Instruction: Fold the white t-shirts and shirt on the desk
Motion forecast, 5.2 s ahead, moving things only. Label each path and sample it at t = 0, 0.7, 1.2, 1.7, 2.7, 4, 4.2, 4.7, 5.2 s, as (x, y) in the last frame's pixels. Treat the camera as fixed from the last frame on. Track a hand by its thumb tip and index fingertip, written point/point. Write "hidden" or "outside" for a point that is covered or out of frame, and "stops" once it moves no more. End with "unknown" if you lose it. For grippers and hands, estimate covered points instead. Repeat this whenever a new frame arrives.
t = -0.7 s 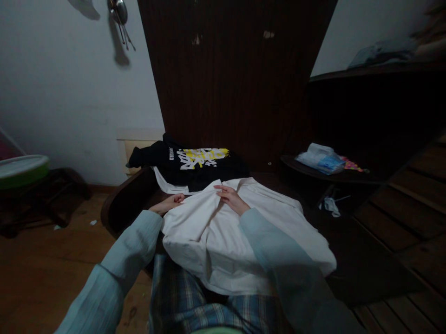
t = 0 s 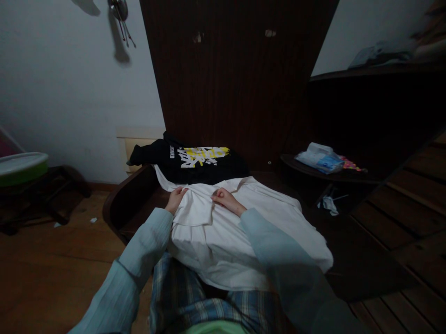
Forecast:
left hand: (189, 189)/(186, 193) (191, 191)/(188, 196) (195, 200)/(192, 202) (192, 212)/(190, 204) (186, 209)/(187, 197) (185, 188)/(185, 189) (190, 187)/(188, 187) (188, 186)/(187, 184) (183, 233)/(186, 226)
right hand: (210, 198)/(217, 198) (221, 200)/(219, 198) (229, 195)/(235, 195) (219, 163)/(219, 165) (203, 185)/(204, 185) (219, 205)/(223, 203) stops

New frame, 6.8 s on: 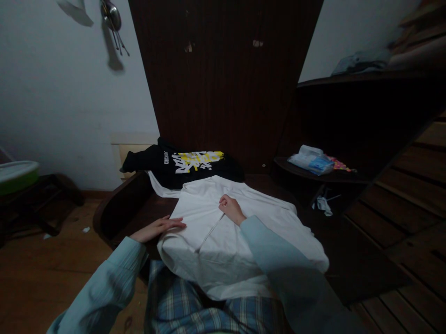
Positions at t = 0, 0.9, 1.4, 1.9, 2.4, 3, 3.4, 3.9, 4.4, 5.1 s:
white collared shirt: (231, 238) (229, 234) (227, 233) (227, 226) (233, 236) (234, 236) (232, 236) (231, 237) (232, 237) (226, 236)
left hand: (178, 225)/(185, 228) (197, 184)/(195, 181) (196, 183)/(195, 181) (198, 183)/(195, 169) (215, 203)/(218, 199) (215, 203)/(217, 201) (215, 203)/(217, 201) (214, 203)/(217, 201) (215, 206)/(218, 204) (212, 205)/(212, 205)
right hand: (222, 206)/(221, 204) (255, 190)/(257, 189) (254, 186)/(253, 184) (236, 178)/(239, 167) (273, 189)/(271, 187) (296, 212)/(294, 211) (271, 217)/(262, 205) (267, 226)/(259, 224) (263, 230)/(258, 219) (235, 181)/(232, 178)

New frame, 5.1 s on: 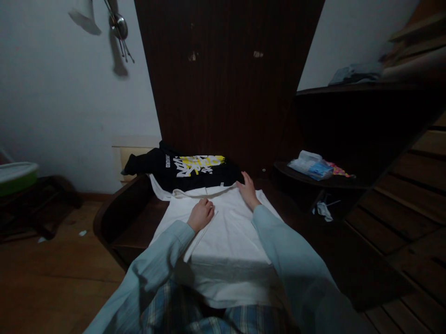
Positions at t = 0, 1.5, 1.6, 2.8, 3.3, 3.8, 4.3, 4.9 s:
white collared shirt: (226, 241) (219, 243) (221, 243) (228, 242) (236, 242) (234, 241) (235, 243) (244, 243)
left hand: (213, 209)/(213, 210) (174, 211)/(165, 211) (174, 211)/(168, 211) (179, 240)/(180, 236) (227, 250)/(222, 242) (220, 234)/(217, 217) (223, 238)/(213, 217) (233, 214)/(232, 213)
right hand: (236, 185)/(233, 182) (201, 195)/(196, 192) (194, 198)/(193, 195) (203, 187)/(206, 192) (211, 190)/(216, 191) (218, 193)/(220, 191) (222, 190)/(224, 189) (262, 202)/(266, 202)

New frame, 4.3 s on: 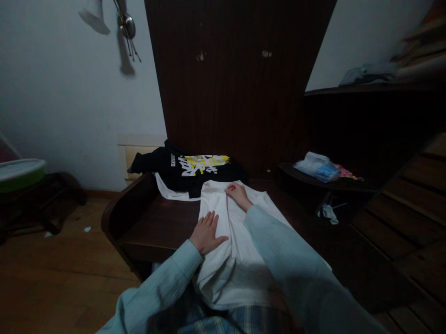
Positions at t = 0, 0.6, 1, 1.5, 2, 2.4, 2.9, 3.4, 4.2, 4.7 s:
left hand: (227, 237)/(218, 217) (238, 214)/(237, 212) (240, 222)/(243, 215) (237, 207)/(235, 193) (236, 205)/(230, 198) (232, 196)/(225, 196) (233, 190)/(231, 188) (229, 210)/(229, 202) (223, 212)/(227, 204) (223, 213)/(227, 208)
right hand: (226, 190)/(229, 189) (266, 203)/(270, 203) (261, 198)/(259, 194) (239, 216)/(240, 211) (300, 256)/(295, 252) (272, 275)/(263, 262) (248, 233)/(246, 232) (251, 217)/(252, 220) (228, 206)/(226, 199) (227, 203)/(226, 199)

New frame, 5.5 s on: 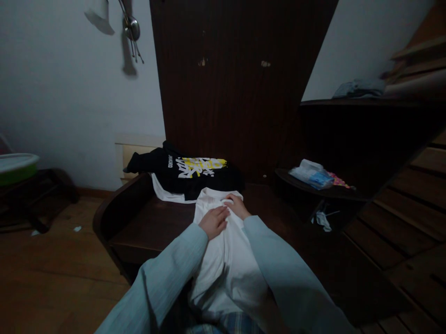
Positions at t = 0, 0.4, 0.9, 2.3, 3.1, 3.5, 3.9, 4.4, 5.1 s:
white collared shirt: (228, 248) (228, 250) (225, 250) (229, 249) (229, 249) (226, 249) (226, 248) (231, 222) (230, 234)
left hand: (224, 222)/(227, 212) (219, 213)/(222, 206) (207, 196)/(206, 197) (225, 214)/(228, 213) (225, 214)/(228, 213) (201, 204)/(195, 205) (207, 199)/(209, 200) (219, 175)/(221, 162) (225, 217)/(220, 213)
right hand: (225, 203)/(224, 202) (224, 203)/(221, 202) (223, 203)/(220, 203) (241, 200)/(237, 198) (237, 207)/(239, 205) (238, 207)/(242, 210) (237, 204)/(234, 203) (234, 167)/(236, 157) (232, 209)/(231, 199)

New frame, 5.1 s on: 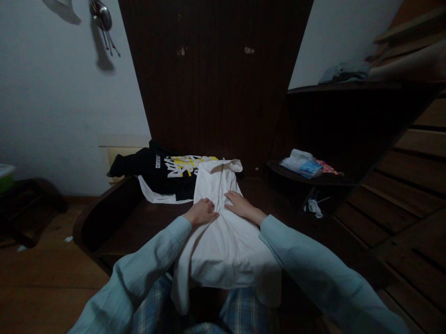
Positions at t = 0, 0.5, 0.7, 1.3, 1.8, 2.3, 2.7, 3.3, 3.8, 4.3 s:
left hand: (218, 214)/(213, 210) (218, 210)/(214, 201) (218, 204)/(215, 196) (213, 217)/(208, 204) (213, 216)/(208, 203) (206, 223)/(200, 221) (213, 224)/(211, 224) (199, 247)/(195, 245) (233, 282)/(239, 267) (196, 232)/(192, 235)
right hand: (225, 206)/(223, 195) (221, 205)/(225, 195) (222, 200)/(225, 191) (232, 215)/(236, 203) (233, 214)/(236, 202) (218, 211)/(218, 214) (216, 209)/(220, 214) (217, 212)/(216, 211) (220, 210)/(218, 205) (221, 215)/(217, 205)

